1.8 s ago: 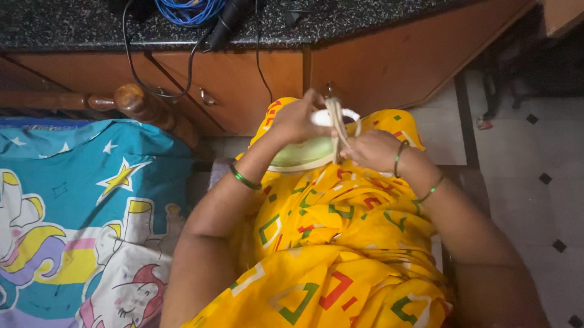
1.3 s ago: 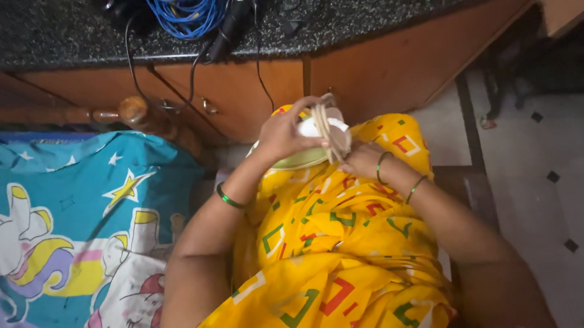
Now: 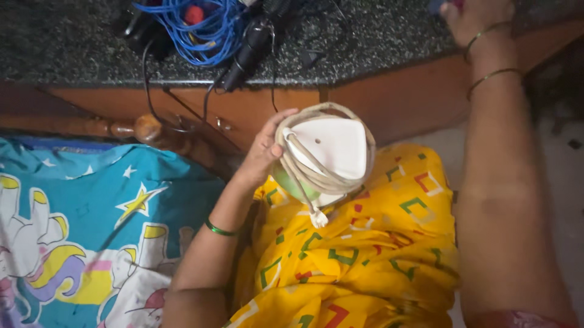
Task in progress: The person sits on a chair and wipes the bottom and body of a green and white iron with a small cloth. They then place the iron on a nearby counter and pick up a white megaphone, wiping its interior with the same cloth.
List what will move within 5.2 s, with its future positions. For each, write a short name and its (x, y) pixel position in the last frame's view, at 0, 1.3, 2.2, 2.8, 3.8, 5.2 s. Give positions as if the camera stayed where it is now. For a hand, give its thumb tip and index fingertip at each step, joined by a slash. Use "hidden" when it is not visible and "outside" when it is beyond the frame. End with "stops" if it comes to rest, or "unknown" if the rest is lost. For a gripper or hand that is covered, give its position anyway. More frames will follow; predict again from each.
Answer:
green and white iron: (319, 159) (277, 144) (285, 144) (309, 142) (329, 155) (332, 151)
small pink and blue cloth: (447, 5) (313, 159) (315, 181) (319, 163) (393, 184) (442, 162)
left hand: (277, 150)/(296, 112) (220, 118)/(254, 97) (225, 117)/(258, 104) (300, 127)/(271, 94) (331, 145)/(296, 102) (329, 144)/(310, 103)
right hand: (443, 16)/outside (317, 177)/(316, 160) (316, 175)/(313, 158) (312, 179)/(315, 159) (368, 175)/(378, 171) (434, 144)/(432, 137)

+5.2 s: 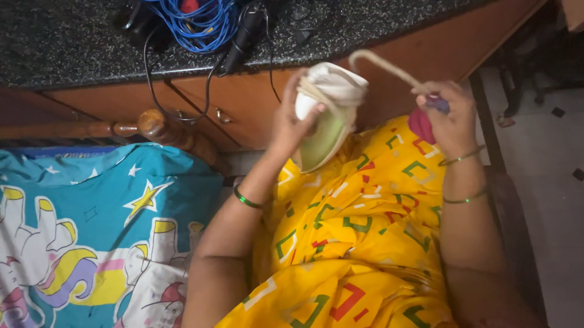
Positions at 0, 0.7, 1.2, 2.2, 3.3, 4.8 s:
green and white iron: (326, 117) (351, 141) (353, 131) (304, 111) (300, 112) (302, 145)
small pink and blue cloth: (427, 117) (409, 88) (431, 45) (367, 125) (330, 123) (323, 133)
left hand: (322, 111)/(302, 72) (347, 149)/(351, 103) (359, 136)/(335, 90) (300, 99)/(270, 60) (319, 130)/(292, 70) (287, 146)/(290, 130)
right hand: (418, 101)/(416, 94) (400, 82)/(402, 78) (427, 32)/(420, 20) (365, 123)/(356, 114) (307, 135)/(316, 104) (335, 143)/(328, 135)

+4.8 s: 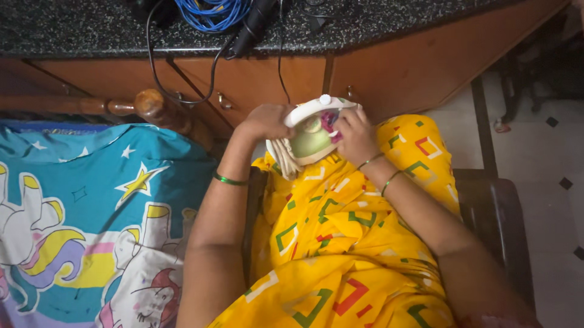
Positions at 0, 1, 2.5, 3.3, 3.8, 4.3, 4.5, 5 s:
green and white iron: (308, 135) (315, 125) (321, 140) (333, 140) (327, 147) stops
small pink and blue cloth: (330, 124) (305, 155) (379, 121) (312, 135) (331, 184) (325, 147) (323, 150) (322, 157)
left hand: (293, 134)/(297, 119) (300, 138)/(298, 117) (299, 150)/(306, 130) (305, 168)/(301, 150) (305, 168)/(302, 153) (309, 170)/(303, 152) (311, 171)/(307, 153) (314, 173)/(307, 154)
right hand: (342, 135)/(335, 126) (307, 162)/(305, 145) (379, 121)/(379, 113) (320, 162)/(308, 157) (337, 184)/(336, 184) (327, 158)/(313, 145) (325, 159)/(316, 149) (321, 162)/(318, 152)

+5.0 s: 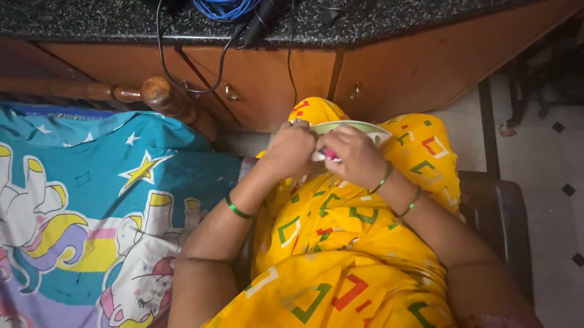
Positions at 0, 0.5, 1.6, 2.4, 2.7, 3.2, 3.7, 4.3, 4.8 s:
green and white iron: (332, 143) (331, 143) (338, 148) (335, 146) (331, 139) (325, 138) (337, 133) (331, 130) (331, 128)
small pink and blue cloth: (329, 153) (337, 145) (351, 113) (372, 121) (383, 124) (368, 126) (317, 124) (323, 151) (316, 144)
left hand: (320, 169)/(314, 151) (324, 167)/(314, 150) (324, 172)/(331, 153) (317, 160)/(313, 141) (312, 145)/(309, 125) (315, 142)/(314, 110) (309, 143)/(311, 95) (303, 143)/(312, 111) (305, 140)/(311, 107)
right hand: (328, 158)/(325, 148) (332, 153)/(334, 141) (351, 123)/(345, 109) (376, 122)/(367, 120) (385, 119)/(383, 113) (364, 131)/(370, 107) (319, 154)/(306, 130) (334, 160)/(322, 152) (323, 162)/(314, 147)

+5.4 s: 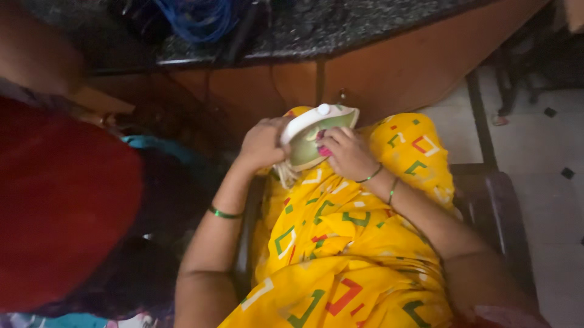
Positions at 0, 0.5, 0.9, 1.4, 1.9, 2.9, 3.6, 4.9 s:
green and white iron: (310, 139) (301, 144) (309, 137) (315, 131) (317, 140) (324, 144) (338, 138) (332, 135)
small pink and blue cloth: (323, 145) (347, 136) (345, 138) (371, 120) (373, 112) (379, 90) (382, 126) (442, 95)
left hand: (288, 147)/(291, 118) (276, 151)/(277, 128) (283, 148)/(281, 127) (284, 156)/(285, 130) (301, 167)/(300, 161) (302, 172)/(309, 156) (313, 163)/(320, 147) (303, 163)/(314, 145)
right hand: (329, 154)/(320, 143) (344, 140)/(344, 128) (340, 135)/(339, 120) (377, 117)/(368, 101) (336, 135)/(324, 129) (401, 90)/(368, 72) (386, 106)/(379, 104) (437, 102)/(451, 93)

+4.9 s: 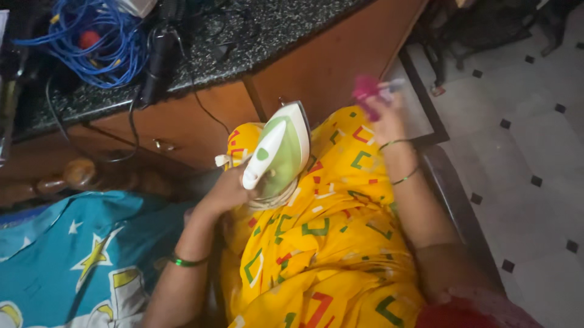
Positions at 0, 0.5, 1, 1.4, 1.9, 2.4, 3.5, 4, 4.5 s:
green and white iron: (278, 157) (280, 154) (281, 154) (280, 155) (300, 191) (295, 190) (292, 192) (287, 175) (270, 162)
small pink and blue cloth: (372, 95) (523, 40) (504, 98) (513, 87) (504, 76) (435, 50) (337, 148) (323, 141) (287, 132)
left hand: (257, 191)/(264, 170) (258, 191)/(265, 170) (259, 187)/(264, 170) (259, 188)/(262, 169) (266, 201)/(272, 186) (279, 213)/(288, 200) (285, 220)/(286, 201) (273, 191)/(271, 173) (262, 168)/(251, 155)
right hand: (370, 102)/(381, 92) (556, 38)/(538, 26) (523, 92)/(519, 84) (534, 78)/(528, 67) (526, 69)/(519, 62) (448, 44)/(443, 32) (336, 140)/(330, 142) (331, 148)/(317, 142) (306, 159)/(288, 147)

